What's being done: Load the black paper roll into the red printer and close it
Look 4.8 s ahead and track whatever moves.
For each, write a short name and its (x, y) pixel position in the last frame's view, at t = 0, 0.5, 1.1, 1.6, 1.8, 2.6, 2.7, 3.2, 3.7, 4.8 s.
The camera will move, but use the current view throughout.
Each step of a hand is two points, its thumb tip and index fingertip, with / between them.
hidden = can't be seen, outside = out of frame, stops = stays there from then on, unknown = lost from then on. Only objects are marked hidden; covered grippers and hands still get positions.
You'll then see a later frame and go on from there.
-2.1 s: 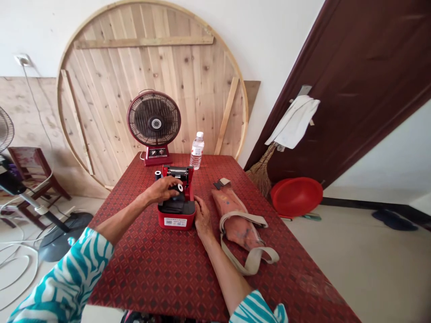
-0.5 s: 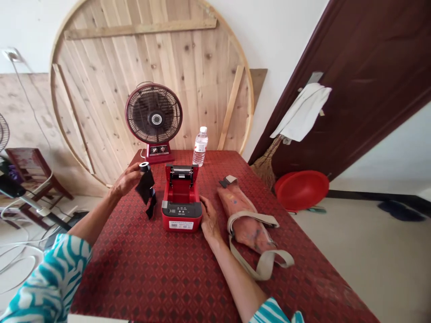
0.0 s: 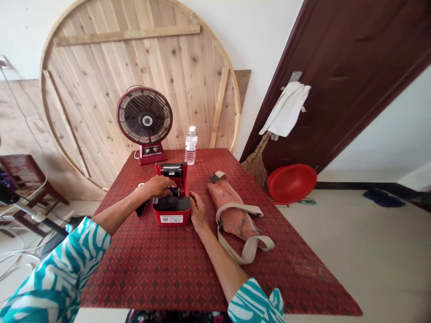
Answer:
left hand: (169, 195)/(176, 191) (173, 193)/(177, 191) (172, 212)/(175, 204) (166, 215)/(176, 208) (167, 215)/(176, 208) (166, 213)/(172, 210) (167, 215)/(172, 210) (146, 203)/(147, 202) (156, 197)/(153, 198) (155, 201)/(151, 202)
right hand: (190, 198)/(186, 193) (190, 198)/(186, 193) (190, 198)/(186, 193) (194, 190)/(191, 185) (194, 172)/(192, 167) (188, 195)/(178, 189) (188, 195)/(178, 190) (193, 195)/(183, 186) (197, 193)/(189, 189) (195, 194)/(189, 190)

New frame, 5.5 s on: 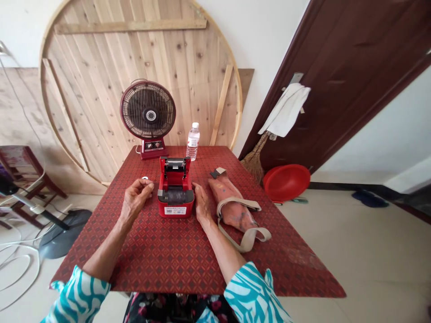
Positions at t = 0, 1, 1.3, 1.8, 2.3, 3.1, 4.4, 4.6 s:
black paper roll with white core: (145, 180) (145, 180) (145, 180) (145, 180) (145, 180) (128, 176) (177, 188) (175, 188)
black paper roll with white core: (175, 189) (178, 185) (178, 183) (147, 164) (154, 172) stops
left hand: (154, 185)/(152, 184) (176, 190)/(180, 190) (177, 188)/(182, 182) (149, 164)/(145, 159) (155, 173)/(152, 167) (128, 171)/(132, 170) (175, 194)/(178, 194) (174, 196)/(177, 195)

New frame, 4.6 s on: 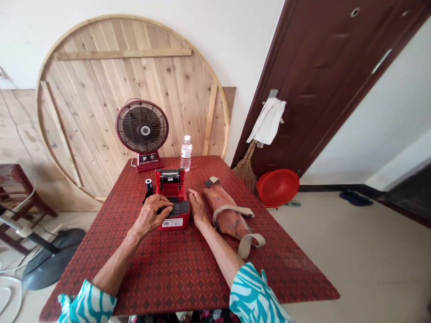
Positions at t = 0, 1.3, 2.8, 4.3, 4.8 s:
left hand: (171, 207)/(174, 206) (170, 213)/(168, 199) (158, 205)/(160, 197) (171, 193)/(176, 196) (171, 198)/(176, 194)
right hand: (191, 192)/(187, 189) (191, 203)/(180, 196) (194, 200)/(187, 196) stops

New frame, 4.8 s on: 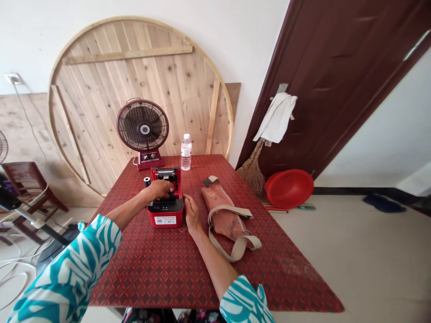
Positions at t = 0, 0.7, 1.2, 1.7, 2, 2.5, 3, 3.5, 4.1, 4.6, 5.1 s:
black paper roll with white core: (170, 189) (141, 167) (141, 185) stops
black paper roll with white core: (147, 182) (147, 182) (147, 182) (147, 183) (147, 178) (162, 185) (168, 191) (165, 192) (157, 192) stops
left hand: (166, 196)/(172, 193) (141, 170)/(142, 162) (140, 188)/(142, 182) (146, 185)/(150, 180) (148, 180)/(149, 176) (163, 191)/(166, 183) (166, 196)/(172, 191) (169, 195)/(173, 194) (167, 208)/(171, 206) (167, 211)/(167, 199) (167, 211)/(158, 188)
right hand: (186, 199)/(182, 195) (184, 201)/(182, 197) (184, 201)/(182, 197) (184, 201)/(181, 197) (184, 200)/(181, 197) (183, 200)/(180, 195) (183, 200)/(180, 195) (184, 200)/(180, 195) (184, 200)/(180, 196) (180, 168)/(176, 166) (183, 197)/(174, 192)

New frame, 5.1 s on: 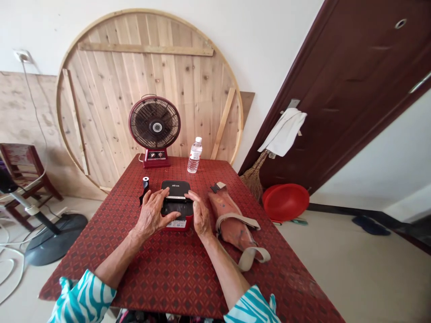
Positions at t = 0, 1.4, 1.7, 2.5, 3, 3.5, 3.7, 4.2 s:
left hand: (178, 213)/(171, 189) (161, 203)/(156, 207) (162, 204)/(155, 207) (162, 201)/(157, 205) (176, 197)/(180, 196) (176, 198)/(178, 194) (176, 199)/(177, 194) (181, 198)/(185, 194)

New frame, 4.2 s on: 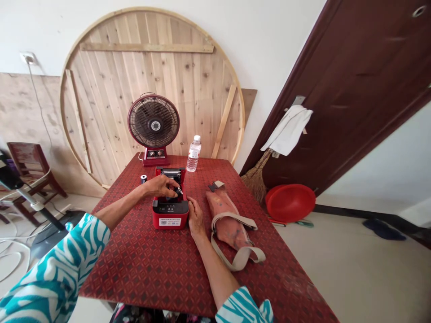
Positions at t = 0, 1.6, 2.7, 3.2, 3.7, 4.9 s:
black paper roll with white core: (143, 179) (143, 179) (143, 179) (143, 182) (142, 187) (170, 193)
black paper roll with white core: (176, 192) (150, 169) (151, 175) stops
left hand: (175, 197)/(180, 192) (154, 168)/(146, 164) unknown

